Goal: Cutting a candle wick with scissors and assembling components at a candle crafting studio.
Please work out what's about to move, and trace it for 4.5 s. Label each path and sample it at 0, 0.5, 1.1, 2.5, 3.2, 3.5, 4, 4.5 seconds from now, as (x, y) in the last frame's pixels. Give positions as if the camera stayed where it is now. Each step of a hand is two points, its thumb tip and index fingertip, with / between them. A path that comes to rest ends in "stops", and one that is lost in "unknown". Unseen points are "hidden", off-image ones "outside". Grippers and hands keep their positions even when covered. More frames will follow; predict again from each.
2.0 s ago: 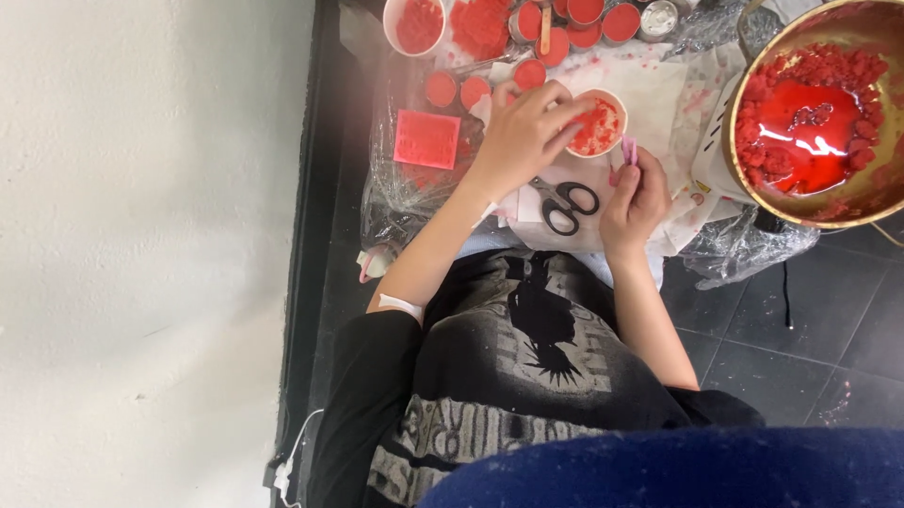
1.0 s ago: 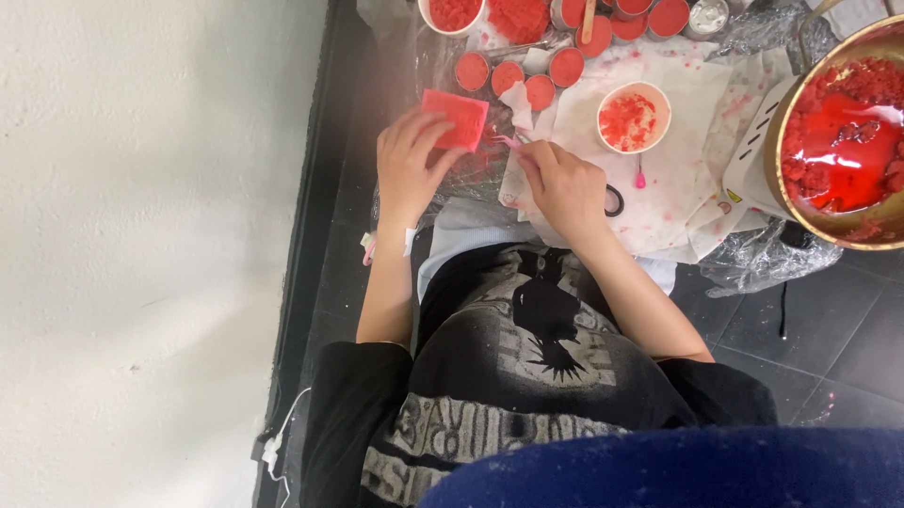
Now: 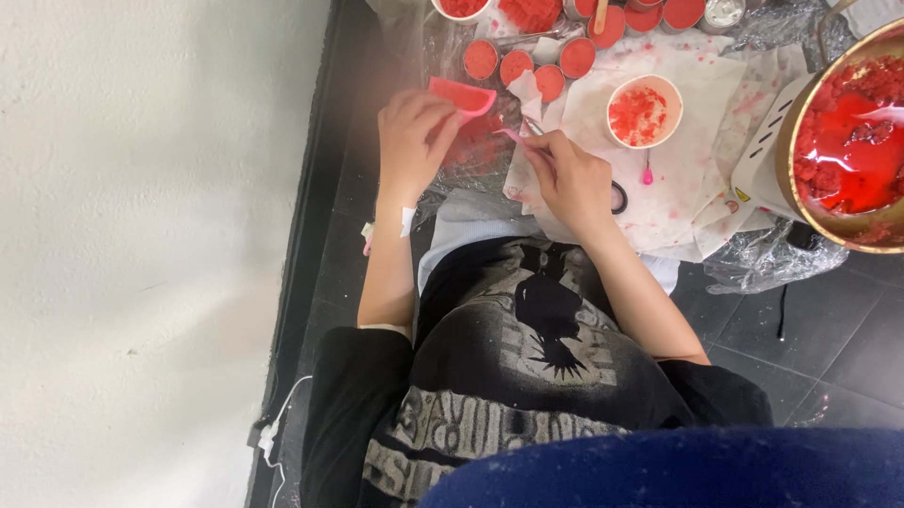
right hand: (529, 152)/(536, 145) (526, 156)/(530, 147) (526, 169)/(525, 163) (495, 150)/(500, 141) (655, 124)/(654, 112) (538, 144)/(545, 133) (505, 137)/(505, 135) (510, 129)/(508, 124)

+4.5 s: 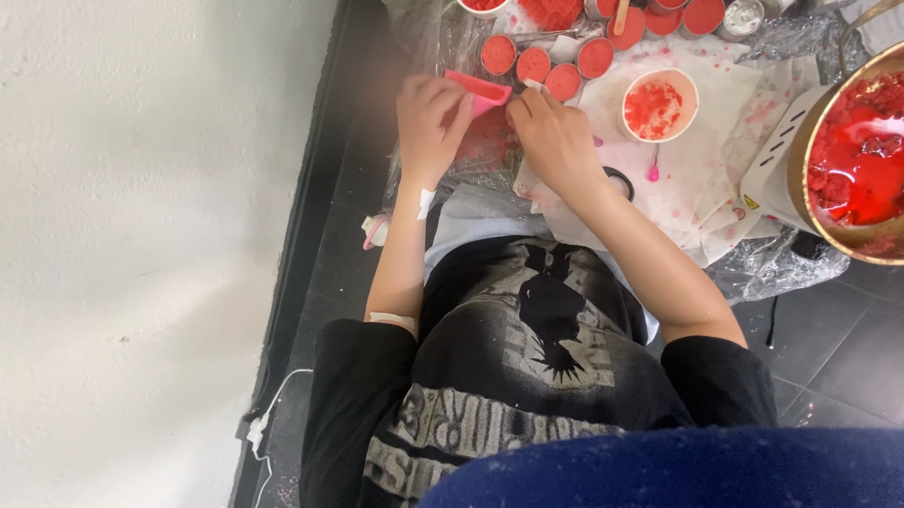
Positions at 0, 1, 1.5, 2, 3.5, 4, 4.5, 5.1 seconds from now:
pink silicone mold: (477, 92) (477, 92) (476, 89) (478, 92) (437, 89) stops
left hand: (469, 99)/(465, 98) (471, 99)/(465, 99) (470, 98)/(464, 96) (470, 98)/(465, 96) (407, 87)/(418, 82) stops
right hand: (523, 123)/(522, 118) (515, 119)/(523, 110) (663, 84)/(666, 79) (505, 135)/(503, 130) (489, 147)/(483, 130) (461, 97)/(467, 86) (462, 96)/(468, 84) (475, 93)/(474, 81)

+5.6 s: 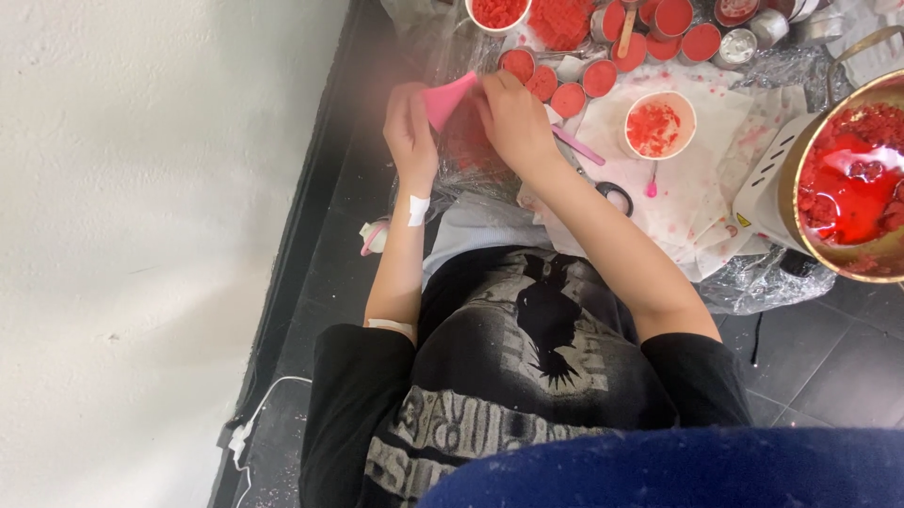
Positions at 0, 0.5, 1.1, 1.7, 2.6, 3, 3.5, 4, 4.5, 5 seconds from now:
pink silicone mold: (446, 99) (443, 96) (442, 98) (435, 99) (589, 33) (619, 104) (605, 105) stops
left hand: (417, 96)/(427, 93) (415, 96)/(425, 92) (413, 96)/(422, 91) (409, 101)/(417, 95) (534, 42)/(530, 30) (602, 161)/(594, 135) (467, 103)/(457, 85) (458, 98)/(460, 88) (468, 98)/(456, 91) (459, 93)/(456, 86)
right hand: (478, 99)/(484, 89) (471, 105)/(477, 92) (481, 92)/(482, 75) (606, 82)/(615, 67) (677, 124)/(682, 116) (650, 149)/(713, 108) (524, 108)/(522, 94) (479, 104)/(479, 97) (479, 95)/(487, 88) (476, 91)/(493, 88)

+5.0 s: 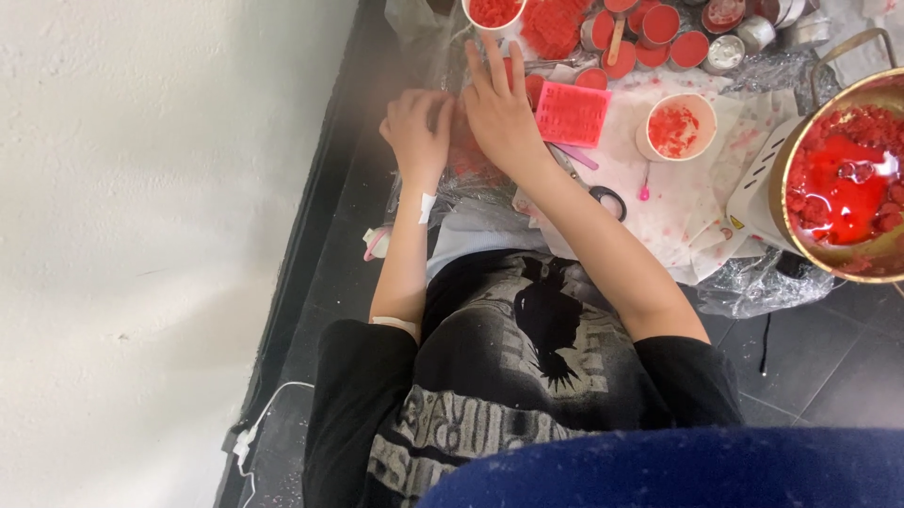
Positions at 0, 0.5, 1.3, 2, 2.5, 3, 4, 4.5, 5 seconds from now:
right hand: (467, 103)/(483, 99) (484, 106)/(489, 97) (476, 116)/(482, 106) (474, 116)/(482, 102) (476, 114)/(482, 108) (478, 106)/(484, 95) (470, 111)/(464, 83) (471, 111)/(464, 99) (474, 115)/(464, 93)

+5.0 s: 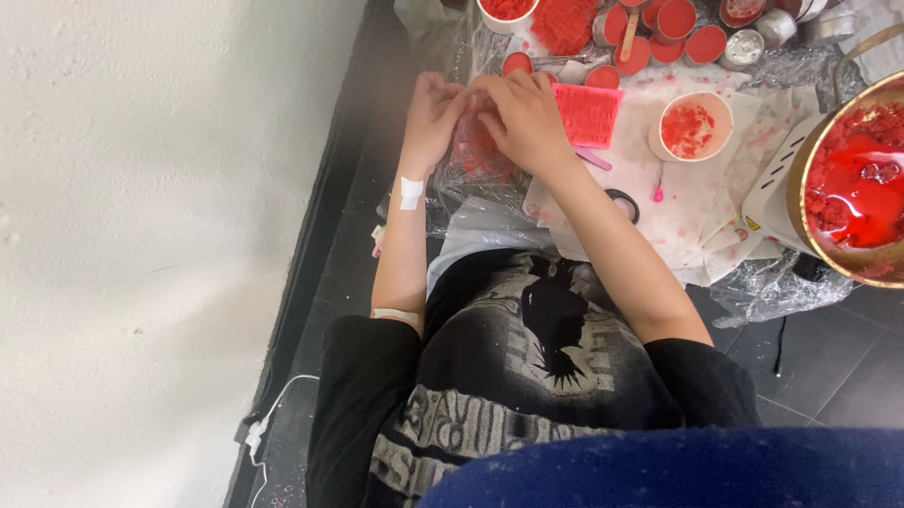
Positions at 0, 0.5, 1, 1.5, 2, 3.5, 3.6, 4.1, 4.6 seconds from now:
left hand: (464, 96)/(448, 85) (462, 96)/(448, 83) (468, 120)/(444, 77) (466, 120)/(457, 87) (468, 118)/(457, 89) (465, 123)/(446, 84) (467, 124)/(442, 80) (470, 121)/(447, 81) (461, 165)/(464, 152)
right hand: (483, 112)/(473, 90) (487, 121)/(479, 102) (717, 121)/(721, 109) (706, 122)/(697, 102) (682, 109)/(695, 91) (494, 102)/(496, 93) (482, 110)/(481, 103) (484, 110)/(487, 105) (684, 98)/(679, 82)

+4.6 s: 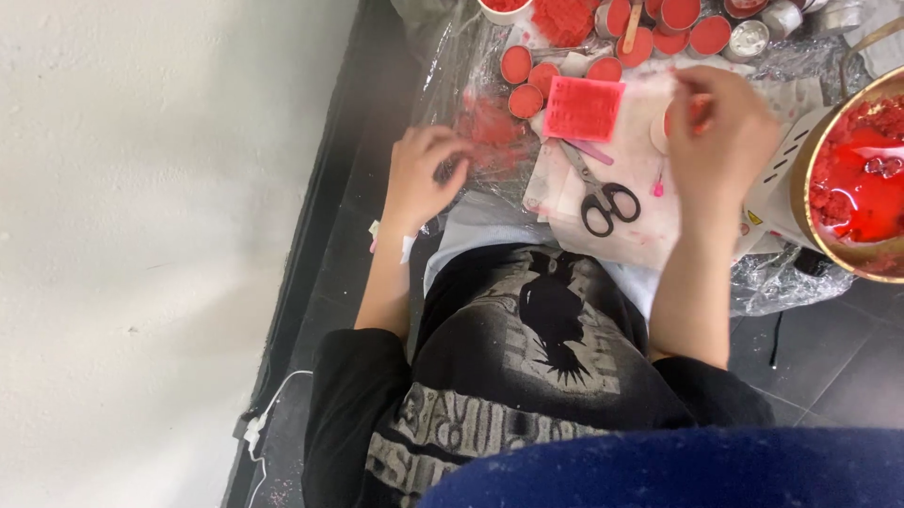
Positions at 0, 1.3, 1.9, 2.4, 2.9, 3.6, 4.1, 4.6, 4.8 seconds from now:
left hand: (462, 164)/(466, 151) (465, 176)/(470, 167) (462, 190)/(460, 180) (622, 146)/(619, 131) (611, 127)/(619, 114) (488, 164)/(483, 147) (498, 146)/(484, 138) (488, 140)/(482, 136) (479, 135)/(477, 121)
right hand: (689, 98)/(684, 82) (712, 151)/(709, 137) (706, 154)/(707, 147) (730, 162)/(724, 149) (687, 185)/(696, 180) (608, 164)/(618, 160) (609, 159)/(617, 158) (602, 167)/(614, 158) (613, 177)/(604, 165)

